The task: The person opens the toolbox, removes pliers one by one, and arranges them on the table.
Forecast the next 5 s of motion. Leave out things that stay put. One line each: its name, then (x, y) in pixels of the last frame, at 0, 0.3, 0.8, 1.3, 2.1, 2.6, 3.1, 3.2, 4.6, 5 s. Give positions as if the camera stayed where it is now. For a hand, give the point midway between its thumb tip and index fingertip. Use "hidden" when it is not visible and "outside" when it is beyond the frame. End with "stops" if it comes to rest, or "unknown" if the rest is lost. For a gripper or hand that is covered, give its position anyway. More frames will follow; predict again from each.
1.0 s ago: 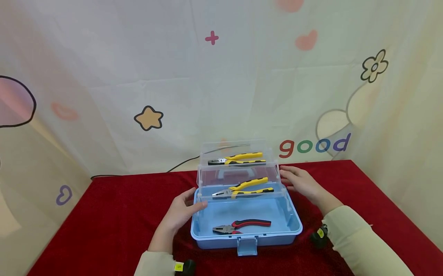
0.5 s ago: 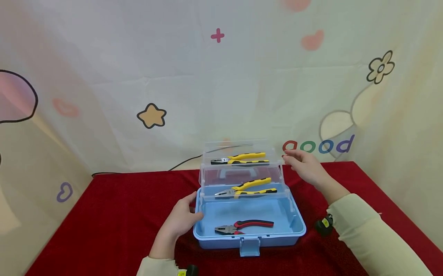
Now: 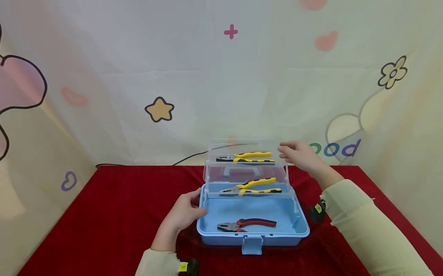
right hand: (277, 146) (271, 147) (265, 151) (261, 154) (262, 153) (260, 153) (261, 151) (262, 150) (263, 148) (257, 154)

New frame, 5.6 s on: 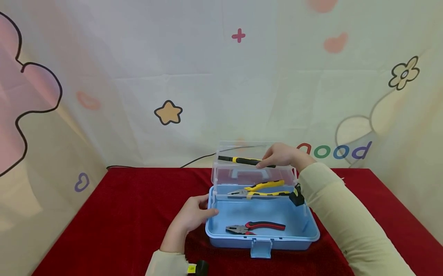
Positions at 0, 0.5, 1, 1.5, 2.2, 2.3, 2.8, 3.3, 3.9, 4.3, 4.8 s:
yellow and black pliers: (246, 161) (246, 160) (248, 159) (248, 159) (253, 159) (255, 159) (261, 160) (267, 160) (274, 162) (278, 163) (285, 165)
right hand: (259, 165) (257, 164) (257, 162) (257, 160) (263, 159) (264, 160) (271, 161) (279, 162) (286, 163) (290, 166) (296, 168)

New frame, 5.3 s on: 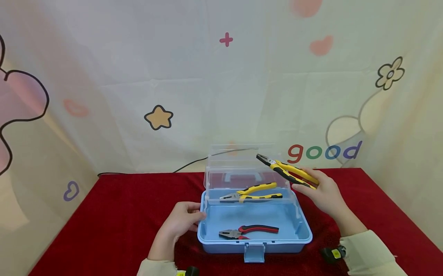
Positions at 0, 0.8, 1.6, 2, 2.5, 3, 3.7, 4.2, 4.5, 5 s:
yellow and black pliers: (284, 170) (295, 174) (292, 176) (300, 172) (311, 174) (317, 178) (321, 185) (322, 190) (323, 191) (324, 195)
right hand: (295, 173) (304, 179) (302, 184) (309, 181) (317, 182) (321, 186) (327, 191) (328, 195) (329, 197) (329, 200)

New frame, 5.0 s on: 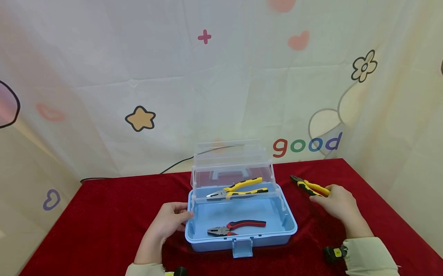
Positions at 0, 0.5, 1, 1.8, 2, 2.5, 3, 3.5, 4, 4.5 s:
yellow and black pliers: (309, 187) (308, 187) (308, 191) (304, 194) (304, 195) (304, 195) (304, 196) (303, 196) (303, 197) (302, 205)
right hand: (314, 191) (312, 193) (311, 200) (308, 206) (308, 207) (307, 207) (308, 208) (308, 206) (306, 194) (300, 185)

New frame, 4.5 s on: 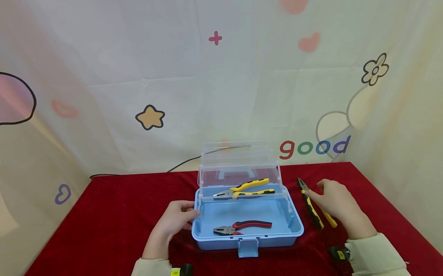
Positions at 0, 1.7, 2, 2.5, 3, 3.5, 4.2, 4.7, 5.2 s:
right hand: (307, 188) (279, 179) (271, 182) (265, 182) (260, 184) (258, 183) (256, 184) (257, 186) (262, 187)

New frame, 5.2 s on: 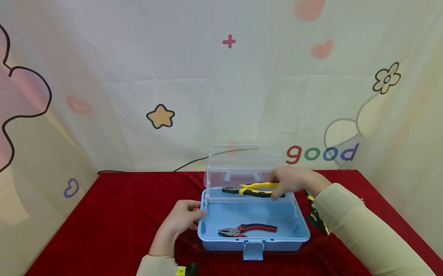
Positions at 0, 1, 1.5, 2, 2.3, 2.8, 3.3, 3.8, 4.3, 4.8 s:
yellow and black pliers: (252, 189) (252, 188) (252, 188) (254, 189) (255, 189) (257, 189) (259, 186) (264, 186) (271, 185) (278, 186)
right hand: (269, 190) (266, 189) (266, 189) (266, 189) (267, 189) (269, 190) (272, 188) (278, 187) (283, 187) (290, 188)

